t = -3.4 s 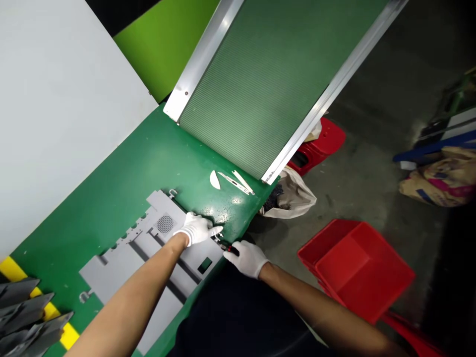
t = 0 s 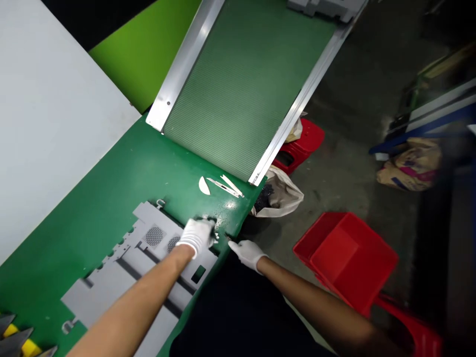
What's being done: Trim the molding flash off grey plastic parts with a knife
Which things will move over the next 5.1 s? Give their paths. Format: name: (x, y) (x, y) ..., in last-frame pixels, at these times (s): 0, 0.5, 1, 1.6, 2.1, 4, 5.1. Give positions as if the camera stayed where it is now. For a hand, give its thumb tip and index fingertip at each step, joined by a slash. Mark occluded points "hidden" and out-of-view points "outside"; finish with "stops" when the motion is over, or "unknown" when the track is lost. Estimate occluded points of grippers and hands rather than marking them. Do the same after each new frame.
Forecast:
grey plastic panel: (141, 276) (151, 254) (152, 268) (131, 265) (131, 266) (137, 273) (158, 262)
black-handled side cutters: (231, 240) (252, 234) (206, 224) (169, 216) (167, 214) (167, 214) (241, 232)
left hand: (212, 237)/(210, 231) (254, 204)/(246, 198) (171, 197)/(165, 207) (164, 197)/(161, 208) (163, 198)/(159, 208) (170, 209)/(162, 211) (194, 259)/(192, 246)
right hand: (228, 241)/(236, 255) (253, 234)/(253, 248) (201, 226)/(209, 237) (165, 220)/(179, 226) (162, 216)/(176, 224) (163, 218)/(177, 223) (242, 234)/(241, 249)

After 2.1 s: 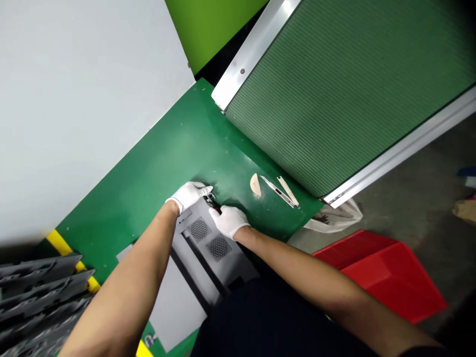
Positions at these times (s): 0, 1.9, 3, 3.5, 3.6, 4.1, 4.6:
grey plastic panel: (192, 273) (191, 273) (214, 269) (214, 267) (214, 267) (213, 265) (212, 261)
black-handled side cutters: (214, 205) (213, 205) (290, 244) (292, 243) (294, 239) (285, 239) (276, 235)
left hand: (214, 188)/(206, 196) (215, 199)/(206, 198) (243, 267)/(237, 247) unknown
right hand: (211, 209)/(221, 217) (211, 210)/(222, 216) (292, 247)/(287, 263) (294, 244)/(290, 260) (296, 242)/(291, 257) (289, 244)/(294, 253) (277, 239)/(282, 243)

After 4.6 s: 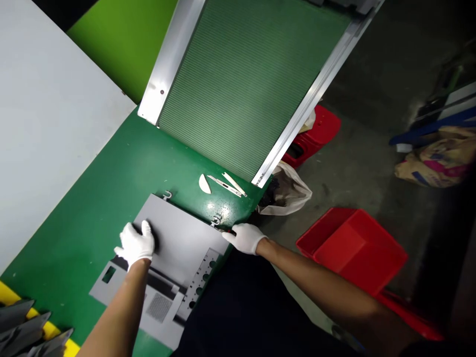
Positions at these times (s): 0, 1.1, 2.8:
grey plastic panel: (160, 270) (164, 270) (155, 281)
black-handled side cutters: (227, 230) (222, 227) (225, 240)
left hand: (145, 220)/(133, 224) (220, 216)/(207, 225) (218, 232)/(212, 237)
right hand: (224, 233)/(236, 237) (218, 231)/(231, 233) (220, 243)/(232, 246)

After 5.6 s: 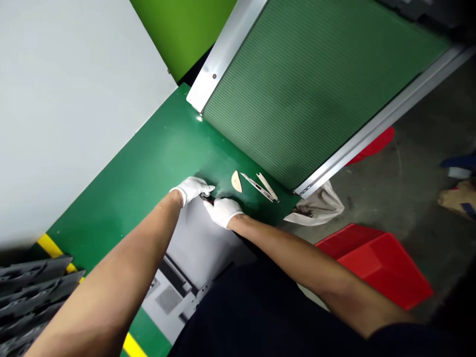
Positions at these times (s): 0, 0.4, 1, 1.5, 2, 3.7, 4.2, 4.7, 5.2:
grey plastic panel: (186, 266) (184, 263) (174, 275) (179, 280) (179, 282) (188, 268) outside outside outside
black-handled side cutters: (208, 199) (216, 197) (240, 209) (242, 219) stops
metal trimming knife: (257, 186) (257, 186) (257, 186) (257, 186) (257, 186) (257, 186) (233, 250) outside outside
left hand: (215, 189)/(208, 193) (192, 180)/(191, 184) (160, 266)/(147, 264) (166, 292)/(166, 287) (178, 304)/(183, 290) (189, 189)/(179, 194) outside outside outside
right hand: (205, 203)/(217, 210) (212, 198)/(222, 209) (226, 233)/(231, 228) (230, 281)/(231, 278) (236, 289)/(238, 285) (263, 200)/(261, 192) unknown

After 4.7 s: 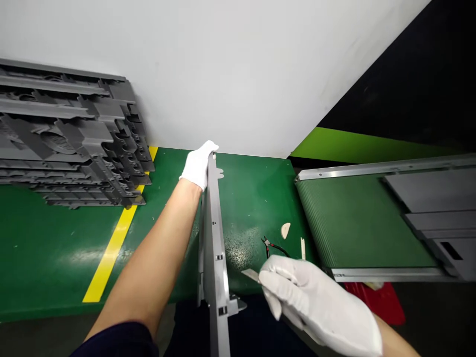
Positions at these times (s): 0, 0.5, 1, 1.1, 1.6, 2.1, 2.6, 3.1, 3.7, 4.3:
grey plastic panel: (214, 258) (200, 270) (200, 267) (200, 267) (200, 267) (199, 266) (197, 263) (191, 255) (192, 257) (192, 259)
metal trimming knife: (255, 277) (207, 300) (207, 301) (206, 301) (209, 308) (212, 327) (228, 200) (195, 168) (197, 173) (199, 174)
left hand: (217, 147)/(208, 156) (202, 153)/(196, 164) (199, 151)/(193, 163) (198, 152)/(193, 164) (199, 151)/(192, 163) (200, 152)/(194, 163) (199, 151)/(193, 164) (192, 146)/(189, 163) (196, 148)/(193, 166) (197, 148)/(193, 167)
right hand: (261, 278)/(272, 308) (202, 309)/(233, 327) (209, 324)/(224, 323) (209, 325)/(224, 325) (216, 324)/(228, 331) (211, 331)/(234, 352) (218, 208)/(227, 229) (191, 164)/(215, 177) (191, 172)/(218, 179) (194, 175)/(220, 181)

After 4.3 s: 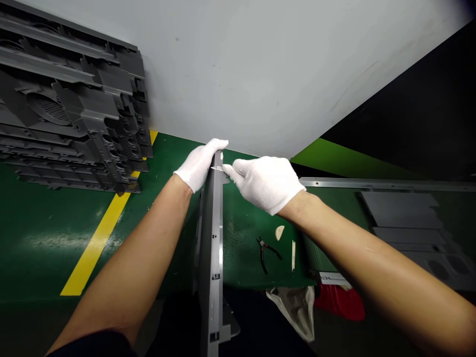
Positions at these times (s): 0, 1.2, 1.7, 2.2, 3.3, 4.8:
grey plastic panel: (213, 256) hidden (301, 291) (271, 277) (263, 266) hidden
metal trimming knife: (220, 169) (309, 263) (347, 264) (281, 224) (312, 309) (291, 331)
right hand: (225, 170)/(244, 179) (298, 260)/(285, 267) (315, 297)/(328, 293) (260, 255)/(283, 263) (351, 330)/(320, 324) (330, 345)/(333, 353)

